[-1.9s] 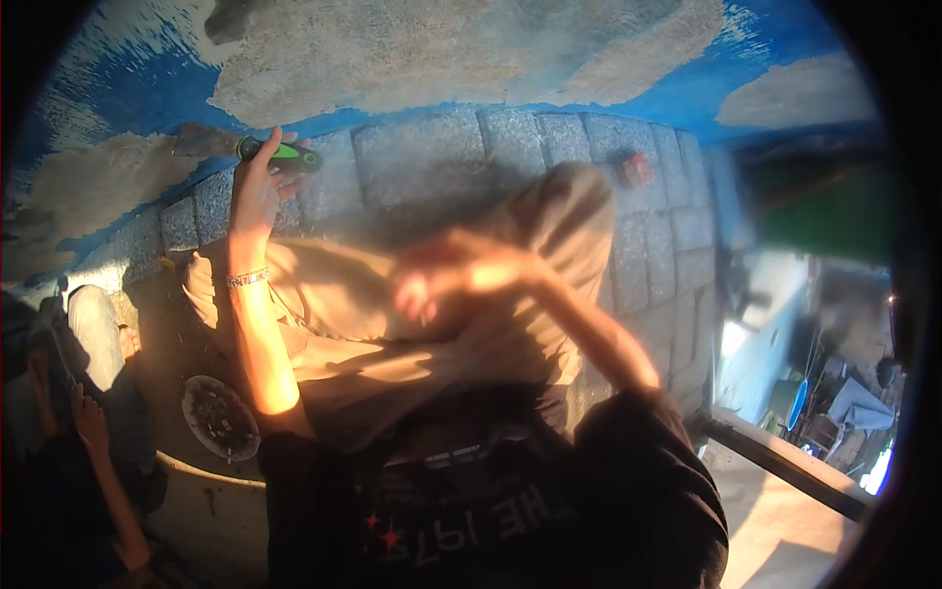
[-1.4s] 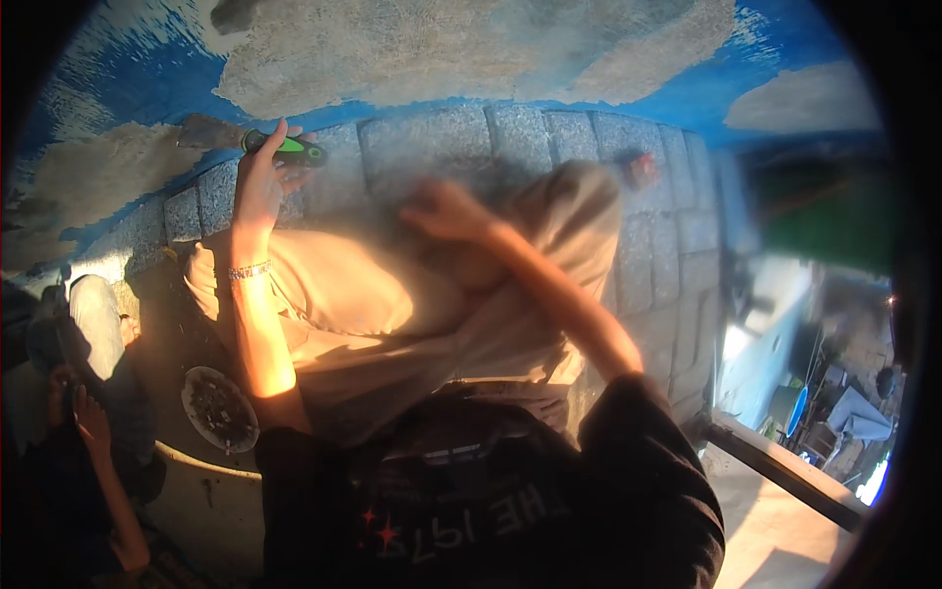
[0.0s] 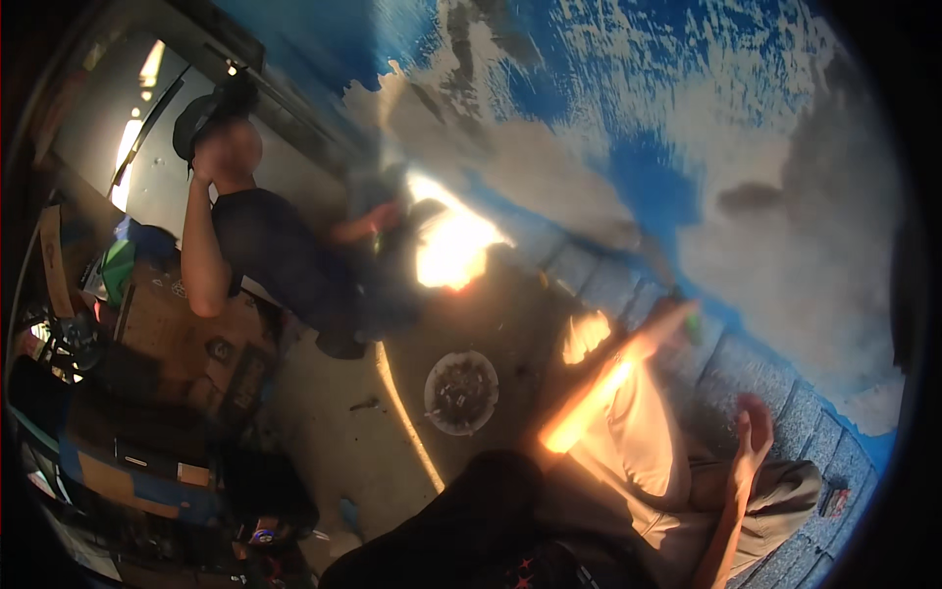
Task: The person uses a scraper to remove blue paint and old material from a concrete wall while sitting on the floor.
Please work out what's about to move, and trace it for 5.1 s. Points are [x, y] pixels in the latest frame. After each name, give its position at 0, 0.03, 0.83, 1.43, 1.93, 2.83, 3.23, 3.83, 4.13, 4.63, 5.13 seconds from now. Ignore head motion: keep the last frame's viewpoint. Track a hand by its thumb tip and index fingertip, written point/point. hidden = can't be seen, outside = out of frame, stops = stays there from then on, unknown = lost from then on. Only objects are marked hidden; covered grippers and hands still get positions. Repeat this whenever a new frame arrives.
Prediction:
scraper with green and black handle: [677, 299] [678, 295] [682, 296] [703, 301] [710, 361] [737, 311] [723, 315] [726, 297] [728, 291] [727, 289] [698, 258]
left hand: [700, 302]/[697, 310] [698, 299]/[695, 308] [706, 303]/[702, 315] [719, 327]/[720, 315] [701, 390]/[706, 380] [730, 271]/[739, 292] [719, 278]/[724, 290] [722, 247]/[724, 267] [722, 241]/[721, 270] [722, 240]/[719, 273] [678, 224]/[687, 244]
right hand: [739, 420]/[738, 410] [741, 419]/[737, 409] [726, 427]/[742, 385] [791, 410]/[787, 393] [705, 364]/[704, 356] [734, 319]/[727, 332] [715, 323]/[718, 331] [715, 293]/[714, 303] [719, 290]/[714, 295] [718, 293]/[714, 302] [694, 264]/[702, 290]

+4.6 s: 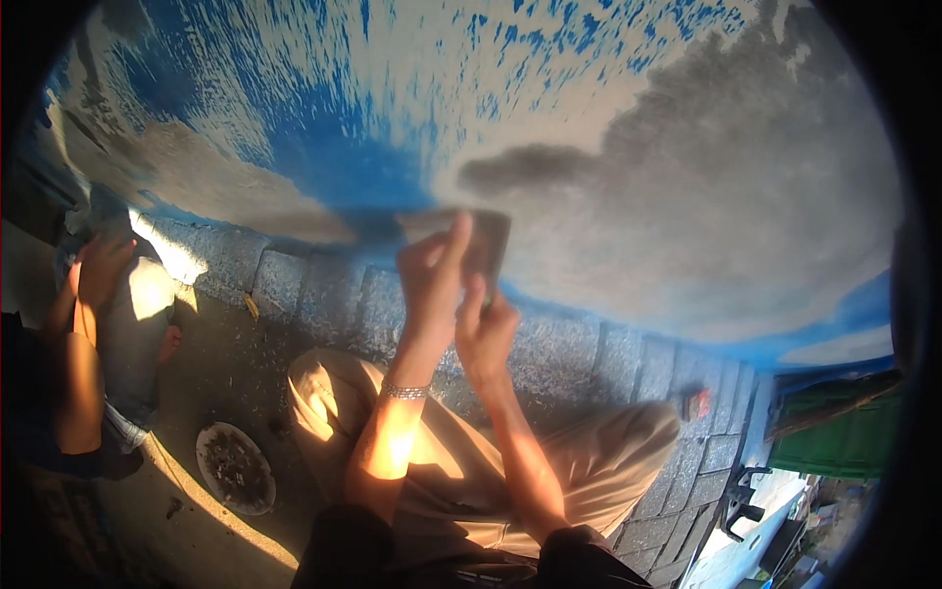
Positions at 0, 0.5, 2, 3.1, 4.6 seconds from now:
scraper with green and black handle: [483, 275] [430, 252] [562, 339] [680, 343] [677, 354]
left hand: [464, 218]/[467, 261] [391, 214]/[410, 238] [457, 272]/[448, 263] [461, 276]/[411, 230] [470, 279]/[417, 230]
right hand: [470, 280]/[467, 288] [426, 260]/[446, 287] [546, 347]/[567, 328] [653, 342]/[671, 346] [672, 358]/[672, 354]

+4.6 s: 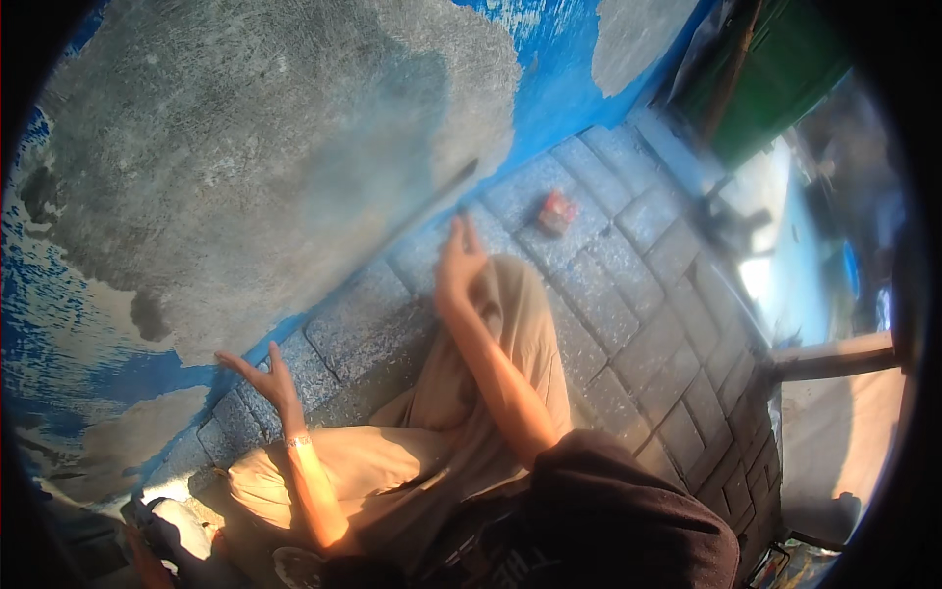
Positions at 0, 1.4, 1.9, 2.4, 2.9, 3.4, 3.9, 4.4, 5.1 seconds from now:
scraper with green and black handle: [464, 211] [472, 207] [471, 207] [413, 259] [440, 241] [413, 265] [425, 253] [413, 265] [417, 265]
right hand: [455, 221]/[465, 214] [469, 218]/[471, 211] [471, 217]/[471, 210] [406, 270]/[414, 257] [430, 254]/[436, 246] [409, 273]/[418, 263] [419, 261]/[426, 254] [411, 269]/[417, 266] [418, 270]/[413, 269]

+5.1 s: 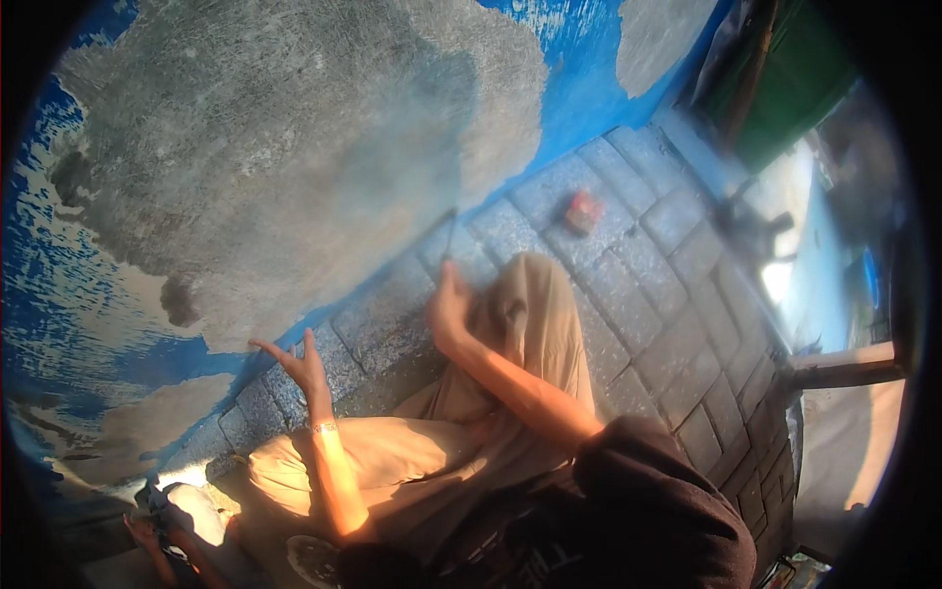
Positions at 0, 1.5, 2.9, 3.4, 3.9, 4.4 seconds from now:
scraper with green and black handle: [447, 258] [477, 232] [480, 232] [481, 233] [485, 227] [472, 238]
left hand: [307, 329]/[251, 339] [316, 335]/[275, 341] [308, 348]/[279, 354] stops
right hand: [449, 262]/[443, 261] [476, 233]/[469, 241] [479, 232]/[472, 240] [481, 233]/[471, 241] [488, 228]/[477, 233] [473, 239]/[466, 247]

